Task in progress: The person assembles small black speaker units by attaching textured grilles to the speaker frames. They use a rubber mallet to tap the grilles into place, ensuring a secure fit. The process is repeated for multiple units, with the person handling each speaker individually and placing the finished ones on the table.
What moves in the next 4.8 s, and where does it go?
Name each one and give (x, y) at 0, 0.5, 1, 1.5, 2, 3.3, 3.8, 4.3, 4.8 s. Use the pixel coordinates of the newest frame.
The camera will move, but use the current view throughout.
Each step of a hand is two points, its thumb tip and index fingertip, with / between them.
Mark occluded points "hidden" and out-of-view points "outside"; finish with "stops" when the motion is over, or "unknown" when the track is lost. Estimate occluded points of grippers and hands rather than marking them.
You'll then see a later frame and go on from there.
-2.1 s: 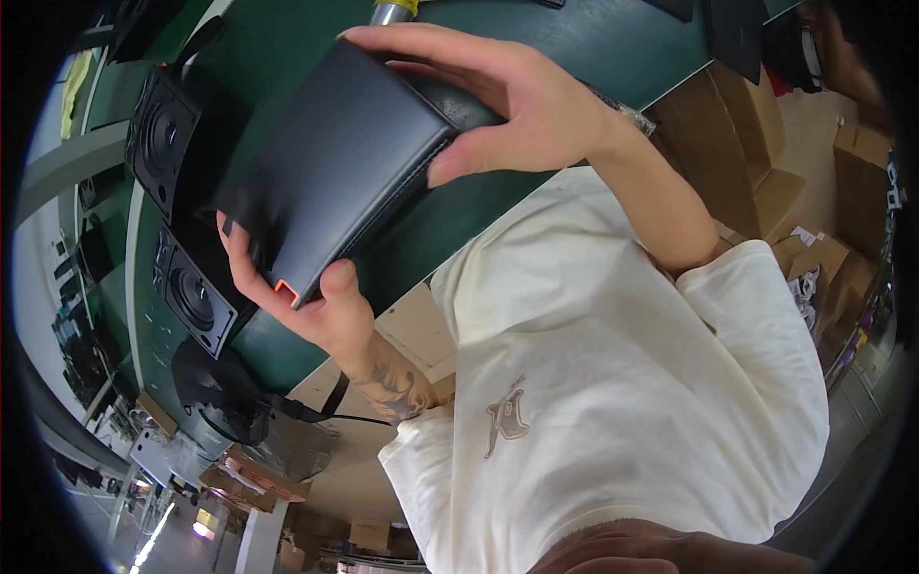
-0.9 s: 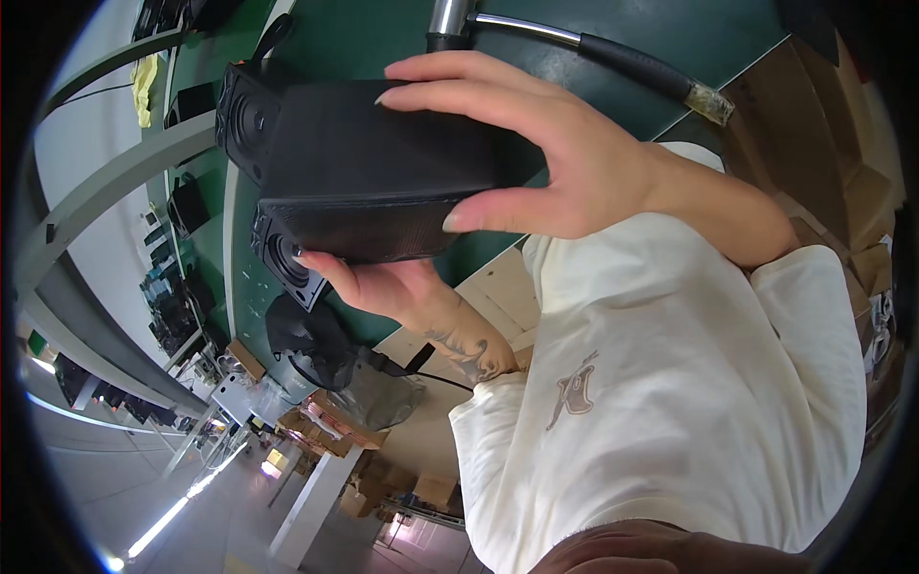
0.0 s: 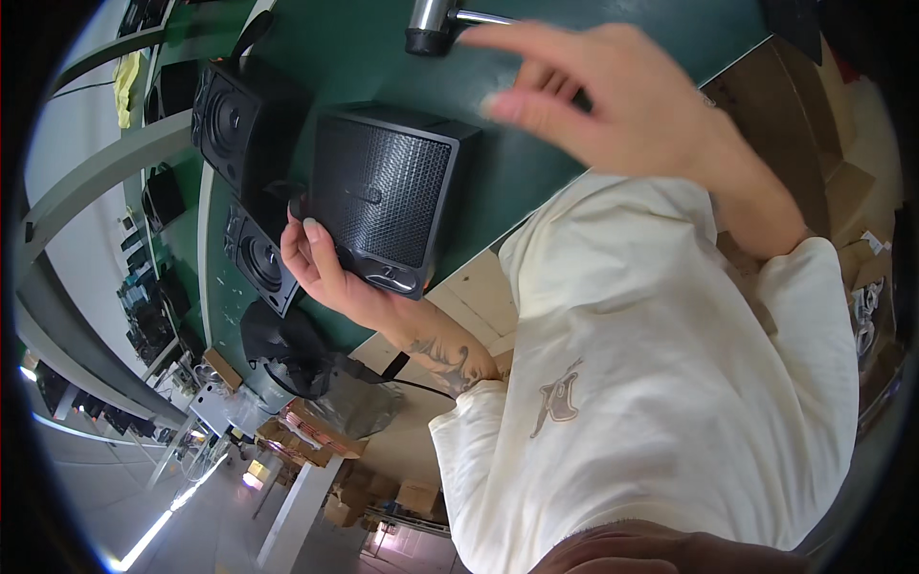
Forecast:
black speaker with mesh grille: (388, 194) (385, 191) (390, 182) (381, 195) (383, 182) (394, 176) (398, 165) (385, 162) hidden
rubber mallet with yellow and black head: (481, 17) (478, 36) (546, 106) (533, 211) (509, 211) (502, 37) (535, 52) (556, 55) (581, 60)
left hand: (305, 228)/(290, 220) (448, 244)/(380, 193) (451, 235)/(387, 186) (455, 228)/(323, 190) (455, 222)/(394, 179) (473, 264)/(423, 219) (443, 217)/(363, 131) (252, 217)/(274, 119) (379, 133)/(393, 119)
right hand: (492, 112)/(473, 51) (510, 49)/(432, 15) (597, 122)/(476, 83) (577, 259)/(478, 182) (542, 281)/(442, 181) (508, 56)/(401, 18) (582, 76)/(515, 39) (555, 89)/(243, 83) unknown

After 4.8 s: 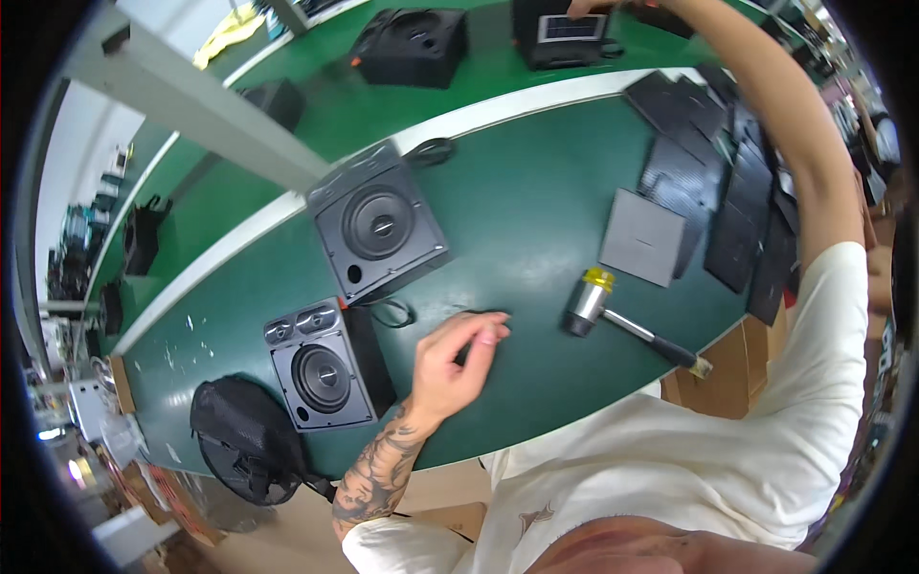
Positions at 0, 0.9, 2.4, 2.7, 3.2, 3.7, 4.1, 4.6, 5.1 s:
black speaker unit: (411, 47) (193, 273) (220, 313) stops
black speaker unit: (270, 105) hidden (410, 101) (529, 340) (481, 398) (475, 374) (533, 434) stops
black mesh grille: (642, 237) (642, 237) (642, 237) (642, 237) (642, 237) (661, 256) (608, 388) (548, 365) (552, 391)
left hand: (488, 327)/(498, 319) (502, 320)/(505, 308) (482, 318)/(467, 274) (466, 430)/(345, 327) (413, 390)/(423, 342) (417, 347)/(420, 310) (522, 444)/(486, 302) (530, 344)/(510, 274) (475, 364)/(495, 299)
right hand: (563, 17)/outside (239, 298)/(128, 251) (418, 83)/outside (527, 414)/(571, 265) (643, 273)/(663, 209) (696, 284)/(658, 236) (664, 343)/(601, 402) (576, 395)/(569, 355) (561, 422)/(527, 403)

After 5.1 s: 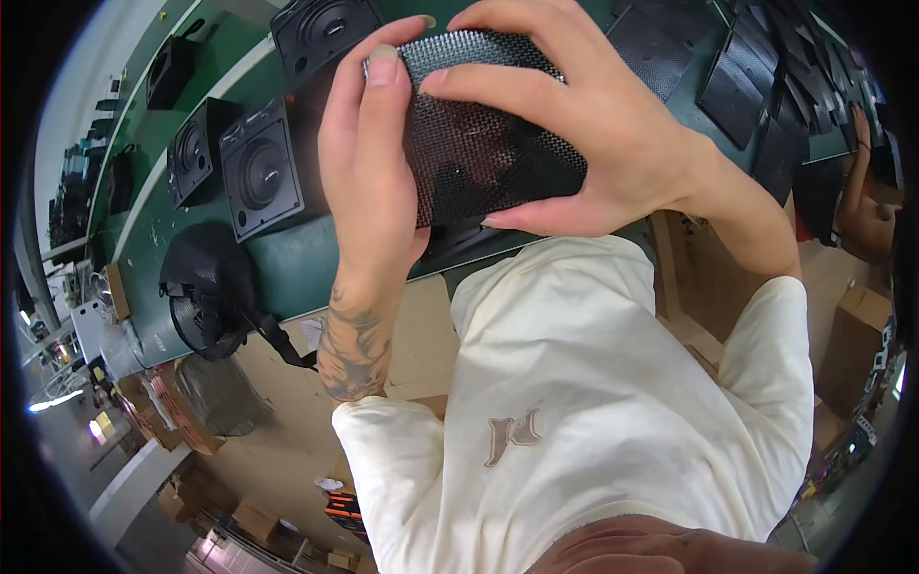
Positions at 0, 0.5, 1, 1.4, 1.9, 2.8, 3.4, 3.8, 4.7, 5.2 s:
black speaker unit: (467, 215) (466, 172) (479, 166) (482, 164) (487, 165) (479, 159) (473, 163) (429, 149) (420, 152) (434, 152)
black mesh grille: (488, 132) (456, 158) (465, 179) (467, 179) (473, 179) (468, 170) (468, 171) (443, 155) (453, 181) (474, 184)
left hand: (376, 56)/(417, 23) (300, 128)/(342, 70) (343, 176)/(361, 123) (345, 175)/(362, 122) (379, 137)/(368, 103) (385, 141)/(363, 103) (388, 141)/(357, 110) (375, 155)/(339, 134) (449, 226)/(308, 205) (434, 195)/(310, 160)
right hand: (511, 197)/(436, 101) (522, 217)/(428, 141) (513, 231)/(434, 172) (513, 231)/(435, 176) (514, 242)/(436, 180) (512, 208)/(432, 145) (486, 223)/(411, 144) (486, 190)/(409, 82) (519, 203)/(522, 99) (487, 176)/(497, 82)

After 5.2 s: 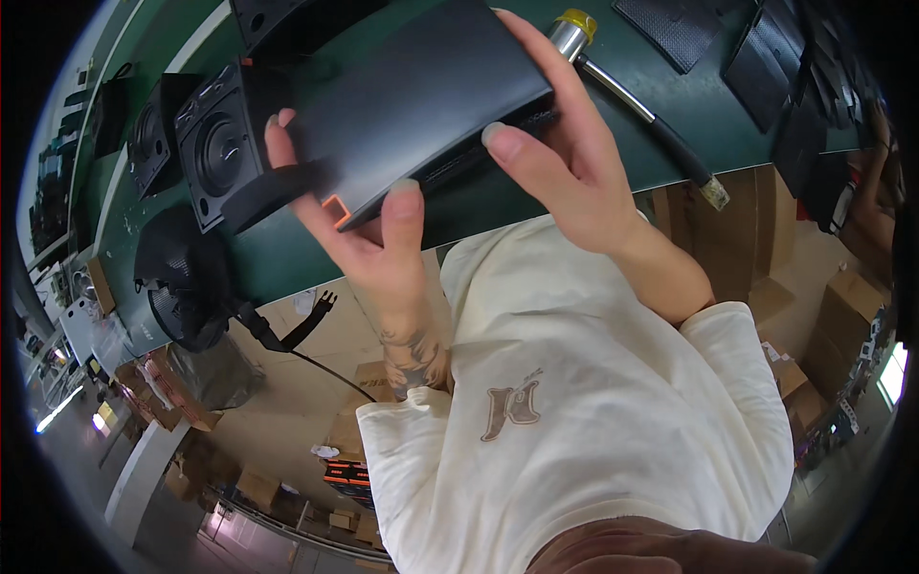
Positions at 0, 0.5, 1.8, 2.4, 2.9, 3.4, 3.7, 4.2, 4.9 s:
rubber mallet with yellow and black head: (639, 109) (639, 109) (754, 94) (634, 176) (586, 174) (565, 181) (714, 117) (644, 94) hidden
black speaker unit: (416, 112) (427, 118) (427, 122) (394, 124) (397, 120) (395, 114) (416, 115) (422, 115) (427, 110)
black mesh grille: (467, 155) (461, 154) (492, 150) hidden hidden hidden (482, 152) (478, 148) (462, 139)
left hand: (415, 176)/(266, 135) (417, 188)/(269, 137) (405, 192)/(250, 154) (418, 197)/(250, 156) (415, 195)/(243, 163) (402, 195)/(247, 164) (411, 186)/(270, 136) (404, 196)/(268, 140) (406, 195)/(262, 136)
right hand: (484, 148)/(497, 30) (484, 160)/(488, 51) (756, 133)/(715, 42) (674, 231)/(603, 137) (657, 208)/(573, 122) (630, 227)/(558, 135) (717, 149)/(698, 93) (630, 101)/(623, 47) (512, 131)/outside

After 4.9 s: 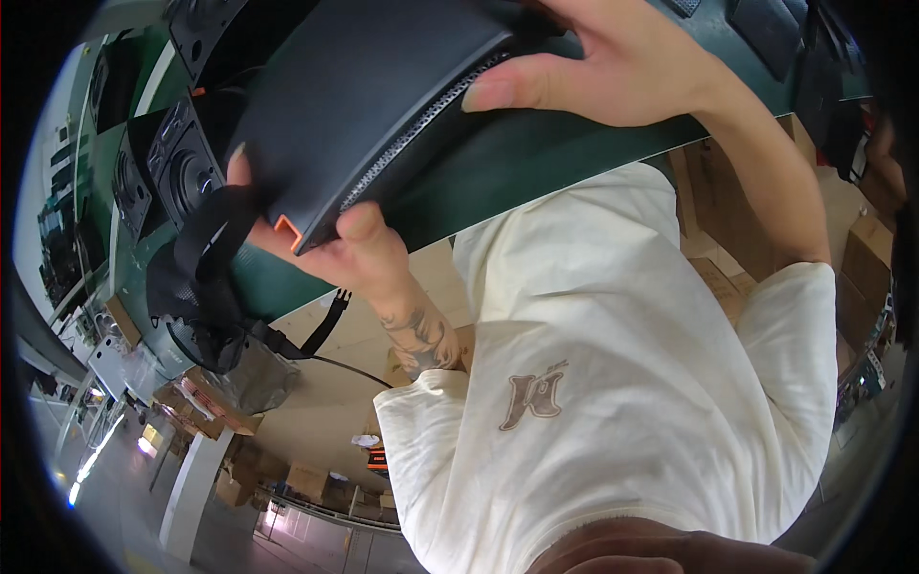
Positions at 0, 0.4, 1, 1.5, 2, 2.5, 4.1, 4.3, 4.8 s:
rubber mallet with yellow and black head: hidden hidden (667, 58) (667, 58) (667, 58) (667, 58) (667, 58) (667, 58) outside
black speaker unit: (376, 108) (366, 115) (378, 120) (380, 111) (378, 74) (440, 65) (380, 115) (373, 101) (383, 92)
black mesh grille: (424, 132) (421, 131) (411, 155) (406, 152) (435, 151) (479, 152) (359, 99) (354, 87) (355, 69)
left hand: (368, 211)/(224, 168) (412, 169)/(239, 149) (387, 183)/(225, 154) (375, 176)/(237, 140) (264, 176)/(232, 125) (492, 202)/(238, 16) (248, 104)/(264, 66) (260, 74)/(269, 54) (289, 75)/(274, 54)
right hand: (479, 113)/outside (480, 86)/outside (467, 134)/(385, 14) (456, 116)/(402, 1) (452, 122)/outside (497, 136)/outside (426, 104)/outside (596, 35)/outside outside

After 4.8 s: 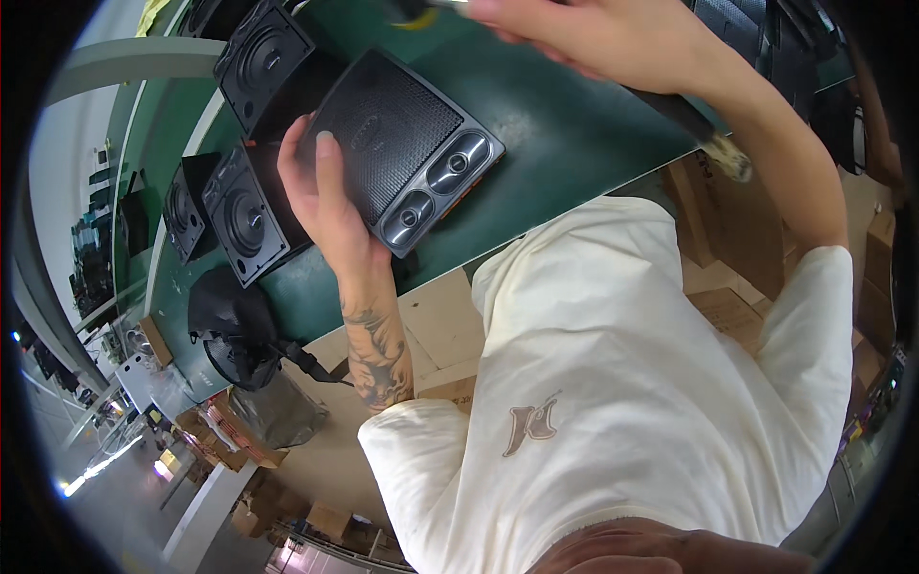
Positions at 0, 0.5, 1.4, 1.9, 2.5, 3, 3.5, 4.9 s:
rubber mallet with yellow and black head: (560, 36) (478, 49) (455, 159) (614, 82) (608, 84) stops
black speaker unit: (399, 151) (398, 156) (393, 175) (395, 155) (418, 123) (425, 17) outside hidden
black mesh grille: (376, 132) (386, 134) (388, 159) (398, 123) (419, 132) hidden hidden hidden
black speaker unit: (215, 17) (215, 17) (215, 17) (215, 17) (215, 17) (215, 17) (215, 17) (400, 150)
left hand: (326, 136)/(311, 118) (329, 138)/(312, 119) (338, 142)/(314, 114) (300, 147)/(305, 111) (398, 175)/(294, 158) (545, 107)/(583, 70) (454, 140)/(470, 113) (303, 128)/(310, 93)
right hand: (488, 16)/(467, 12) (468, 62)/(436, 41) (476, 167)/(424, 141) (610, 91)/(575, 50) (484, 107)/(448, 35) outside unknown

